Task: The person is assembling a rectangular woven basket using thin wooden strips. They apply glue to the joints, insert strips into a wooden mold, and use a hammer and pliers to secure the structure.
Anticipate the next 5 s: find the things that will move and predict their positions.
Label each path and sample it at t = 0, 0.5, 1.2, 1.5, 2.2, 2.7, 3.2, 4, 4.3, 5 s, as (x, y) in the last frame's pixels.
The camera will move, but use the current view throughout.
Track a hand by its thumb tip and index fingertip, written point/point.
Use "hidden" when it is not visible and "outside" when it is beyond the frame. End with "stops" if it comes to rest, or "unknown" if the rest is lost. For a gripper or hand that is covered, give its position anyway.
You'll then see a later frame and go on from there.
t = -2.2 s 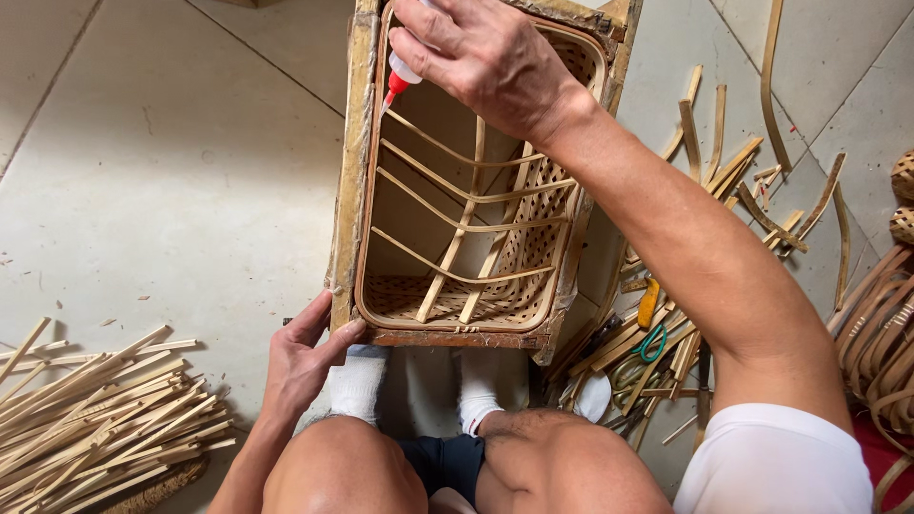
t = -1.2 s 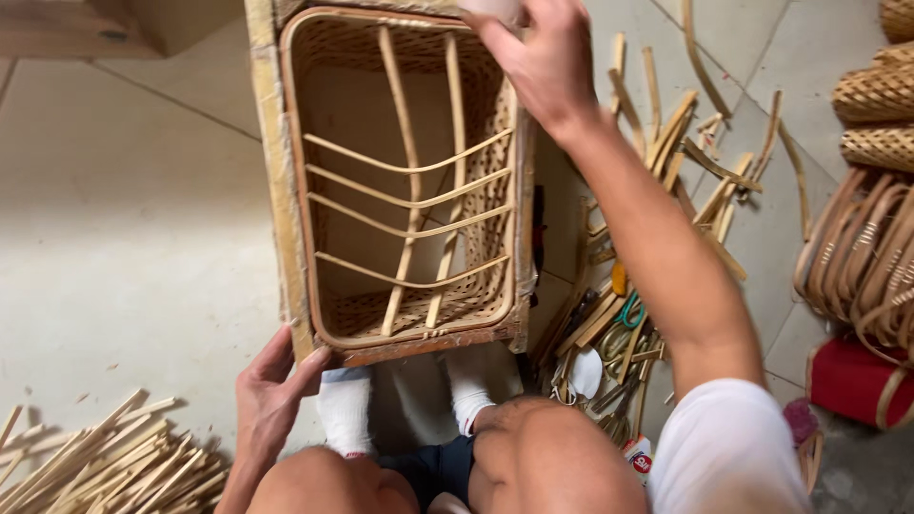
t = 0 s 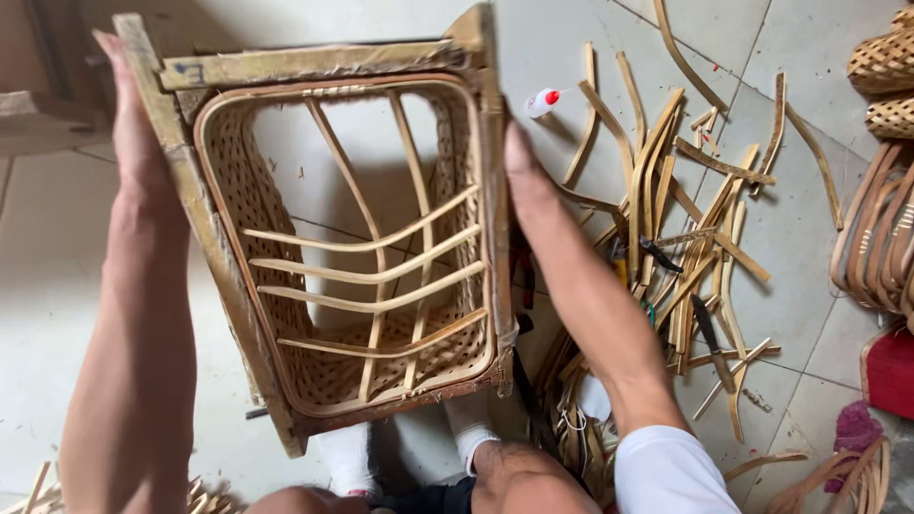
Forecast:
wooden mold with woven basket: (343, 236) (309, 181) (319, 245) (319, 245) (334, 237) (339, 246) (343, 259) (344, 262) (343, 264) (322, 256)
white glue bottle with red cap: (541, 103) (541, 103) (541, 103) (519, 136) (294, 233) (273, 216) (292, 255) (292, 284) (303, 295) (382, 328)
left hand: (95, 57)/(154, 57) (124, 384)/(134, 304) (379, 438)/(369, 417) (408, 486)/(403, 464) (253, 252)/(199, 231) (256, 259)/(207, 236) (237, 260)/(207, 241) (232, 261)/(206, 241) (234, 258)/(204, 239) (236, 268)/(179, 240)
right hand: (496, 107)/(466, 123) (545, 252)/(515, 215) (529, 270)/(528, 240) (499, 138)/(546, 115) (302, 252)/(310, 248) (290, 236)/(298, 238) (304, 264)/(317, 272) (284, 295)/(304, 298) (292, 316)/(311, 311) (403, 325)/(392, 313)

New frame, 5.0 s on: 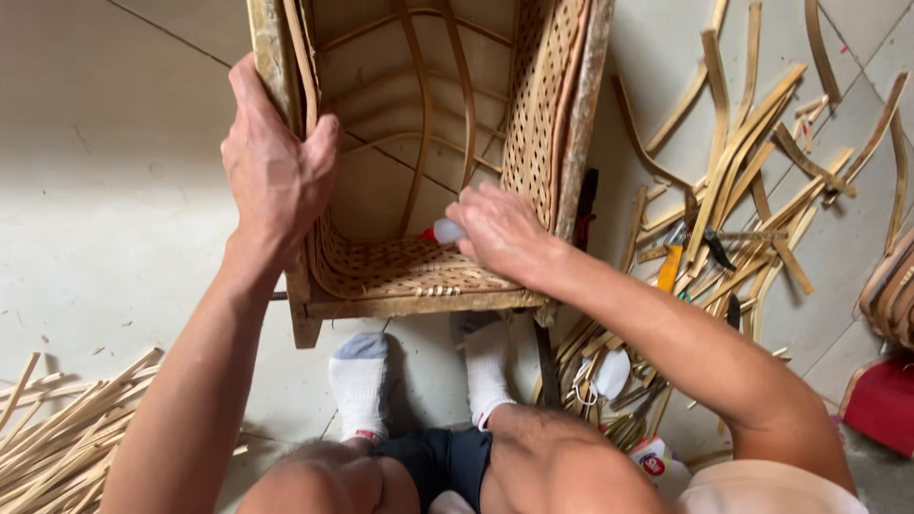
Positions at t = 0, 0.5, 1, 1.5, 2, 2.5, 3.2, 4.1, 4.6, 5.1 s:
wooden mold with woven basket: (426, 128) (418, 137) (433, 130) (357, 179) (338, 170) (385, 177) (469, 192) (473, 185) (408, 120) (463, 138)
white glue bottle with red cap: (447, 231) (446, 233) (461, 189) (461, 170) (400, 177) (435, 159) (509, 89) (639, 105) (706, 114) (713, 90)
left hand: (322, 115)/(265, 55) (322, 118)/(263, 61) (306, 173)/(271, 109) (260, 170)/(257, 82) (295, 163)/(306, 57) (322, 156)/(336, 62) (359, 172)/(398, 69) (380, 174)/(411, 88) (295, 181)/(276, 169) (395, 194)/(339, 141)
right hand: (472, 234)/(461, 217) (478, 237)/(471, 229) (485, 194)/(476, 174) (489, 155)/(465, 144) (422, 165)/(407, 153) (447, 144)/(437, 138) (513, 66)/(513, 68) unknown

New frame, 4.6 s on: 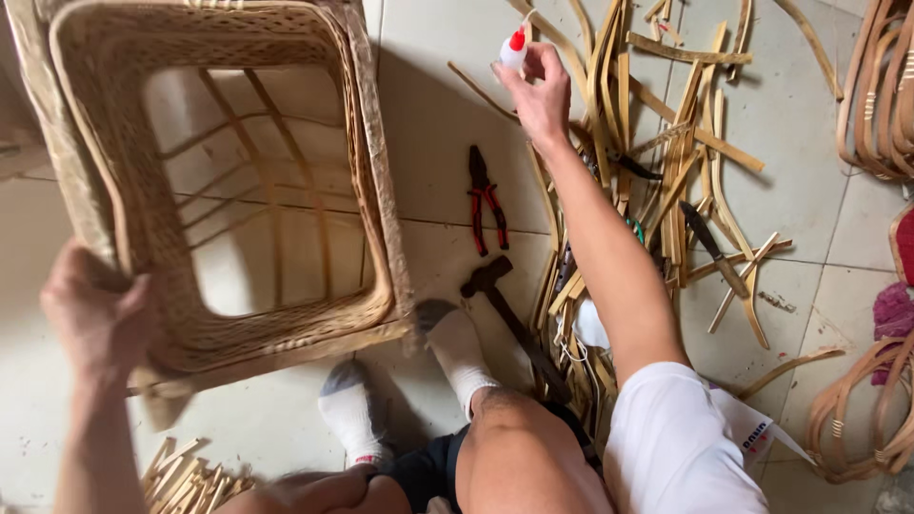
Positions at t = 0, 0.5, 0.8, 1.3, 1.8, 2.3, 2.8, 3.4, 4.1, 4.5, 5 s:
wooden mold with woven basket: (228, 178) (251, 174) (291, 182) (262, 196) (297, 201) (251, 202) (240, 203) (240, 209) (239, 213) (248, 212) (235, 210)
white glue bottle with red cap: (514, 51) (502, 18) stops
knife with dark blade and wooden handle: (714, 250) (714, 250) (714, 250) (679, 216) (692, 221) (431, 312) (404, 313) (341, 350) (222, 433) (262, 432) (149, 355)
left hand: (146, 268)/(119, 265) (225, 247)/(108, 221) (357, 331)/(328, 273) (351, 317)/(324, 288) (390, 311)/(360, 270) (386, 301)/(367, 249) (373, 292)/(378, 248) (264, 329)/(176, 300) (207, 339)/(166, 297) (227, 331)/(176, 292) (221, 335)/(165, 289)
right hand: (503, 62)/(522, 47) (502, 97)/(529, 71) (550, 219)/(555, 204) (670, 218)/(695, 200) (665, 242)/(668, 237) (472, 315)/(434, 276) (442, 319)/(421, 281) (391, 340)/(362, 273) (233, 417)/(242, 363) (281, 414)/(273, 359) (262, 309)/(238, 279)

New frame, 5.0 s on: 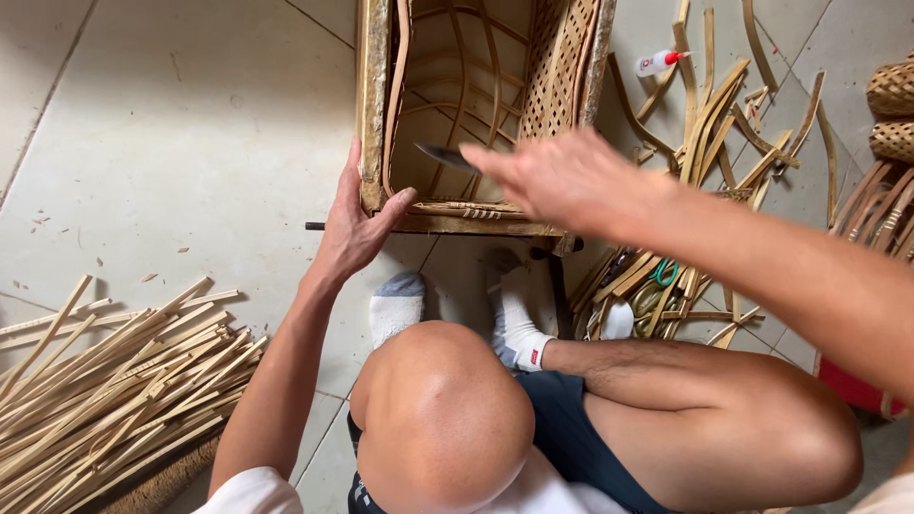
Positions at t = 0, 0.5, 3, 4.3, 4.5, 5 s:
wooden mold with woven basket: (478, 100) (479, 101) (477, 69) (479, 66) (460, 58) (455, 72)
knife with dark blade and wooden handle: (468, 163) (440, 38) outside outside (663, 119) (671, 85)
left hand: (410, 195)/(355, 135) (417, 183)/(353, 140) (437, 9)/outside outside (588, 78)/(555, 49) (579, 94)/(552, 75)
right hand: (503, 181)/(473, 151) (429, 90)/(457, 76) outside (684, 13)/(677, 23) (646, 71)/(643, 89) (637, 35)/(633, 62)

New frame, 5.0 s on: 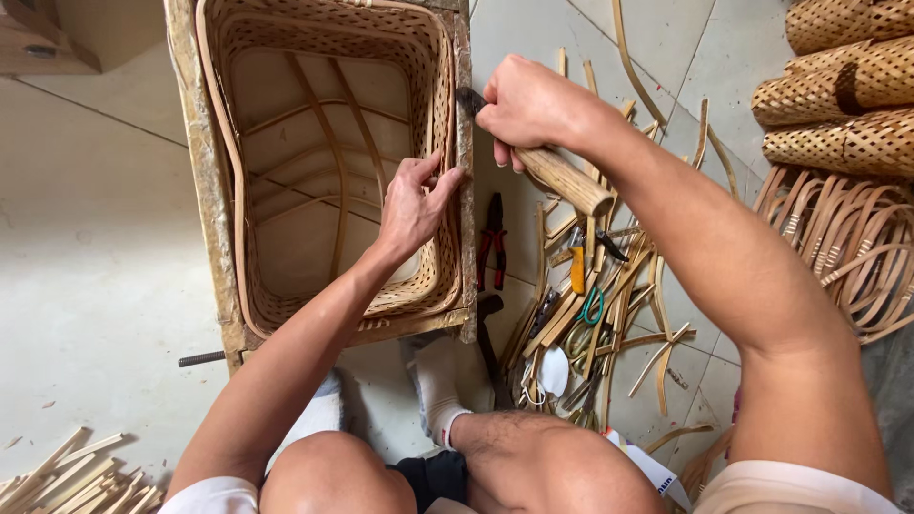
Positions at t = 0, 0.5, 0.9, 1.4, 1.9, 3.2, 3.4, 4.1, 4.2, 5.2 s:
wooden mold with woven basket: (331, 171) (327, 178) (311, 187) (326, 211) (326, 199) (340, 172) (310, 191) (333, 187) stops
knife with dark blade and wooden handle: (536, 157) (515, 198) (571, 277) (498, 338) (530, 281) (610, 306) (592, 295) (572, 315) stops
left hand: (458, 171)/(436, 151) (486, 213)/(423, 150) (461, 213)/(411, 147) (375, 345)/(382, 312) (395, 352)/(378, 296) (236, 128)/(185, 123) (241, 228)/(143, 175) (244, 280)/(217, 240) (242, 282)/(210, 239) (239, 278)/(196, 233)
right hand: (490, 117)/(495, 140) (479, 150)/(479, 163) (550, 256)/(551, 244) (521, 358)/(499, 322) (539, 299)/(527, 262) (602, 316)/(613, 305) (588, 305)/(604, 285) (258, 344)/(249, 311) (276, 301)/(270, 289) (287, 350)/(276, 308)

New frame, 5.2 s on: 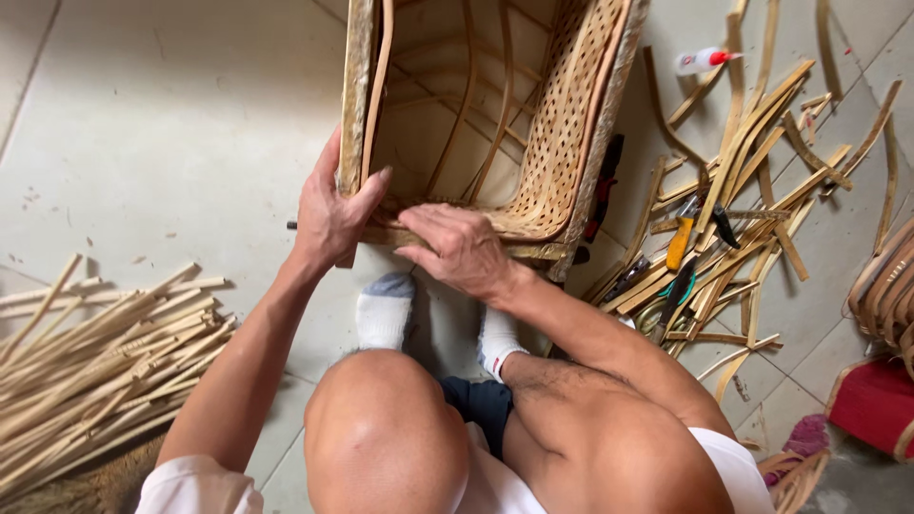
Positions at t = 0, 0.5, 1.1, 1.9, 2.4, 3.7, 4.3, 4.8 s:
long thin wooden strip: hidden hidden hidden hidden hidden (310, 267) (468, 279) (545, 471)
left hand: (382, 175)/(353, 120) (414, 253)/(428, 222) (414, 255)/(428, 217) (417, 255)/(408, 226) (344, 278)/(316, 255) (539, 218)/(519, 166) (206, 295)/(220, 276) (133, 138)/outside
right hand: (398, 258)/(400, 215) (457, 268)/(456, 224) (469, 248)/(465, 227) (455, 265)/(466, 223) (487, 257)/(502, 215) (534, 200)/(518, 183) (618, 207)/(605, 202) (847, 234)/(802, 224)

